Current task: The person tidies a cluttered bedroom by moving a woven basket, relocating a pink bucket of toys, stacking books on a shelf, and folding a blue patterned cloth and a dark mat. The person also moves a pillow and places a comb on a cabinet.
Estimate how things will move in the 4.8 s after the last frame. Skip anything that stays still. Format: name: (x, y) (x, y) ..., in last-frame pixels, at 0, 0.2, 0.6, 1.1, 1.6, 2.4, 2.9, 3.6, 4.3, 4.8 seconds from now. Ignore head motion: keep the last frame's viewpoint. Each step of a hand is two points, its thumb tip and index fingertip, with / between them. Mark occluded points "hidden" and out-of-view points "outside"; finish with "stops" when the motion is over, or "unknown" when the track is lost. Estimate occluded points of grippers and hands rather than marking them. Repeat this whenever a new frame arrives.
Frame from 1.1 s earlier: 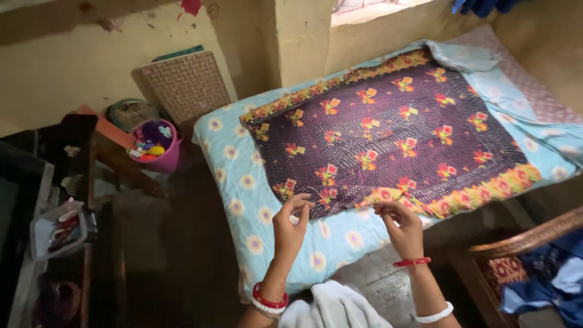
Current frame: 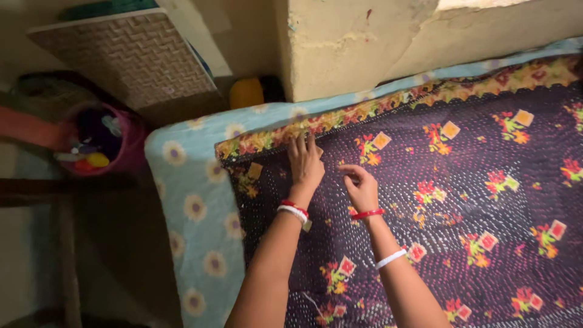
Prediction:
dark purple floral quilted mat: (437, 205) (437, 205) (435, 193) (503, 290) outside outside outside outside outside outside
left hand: (319, 158)/(311, 133) (317, 143)/(312, 120) (308, 135)/(309, 132) outside/(400, 323) outside outside outside outside outside outside
right hand: (346, 177)/(341, 168) (349, 176)/(345, 168) (375, 190)/(371, 178) (429, 258)/(426, 238) outside outside outside outside outside outside

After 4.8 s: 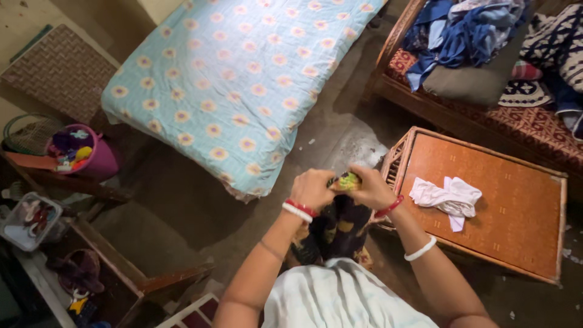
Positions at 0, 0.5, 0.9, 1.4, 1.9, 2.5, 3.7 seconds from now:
dark purple floral quilted mat: (339, 220) (326, 201) (350, 126) (333, 181) (347, 167) (507, 18) (443, 11)
left hand: (340, 186)/(335, 181) (304, 161)/(310, 147) (291, 143)/(286, 133) (312, 147)/(314, 134) (389, 166)/(395, 138) (480, 41)/(476, 7) (345, 85)/(339, 76)
right hand: (344, 189)/(348, 180) (367, 213)/(362, 198) (392, 149)/(391, 130) (379, 172)/(376, 155) (369, 169)/(380, 155) (556, 1)/(567, 9) (389, 69)/(386, 65)

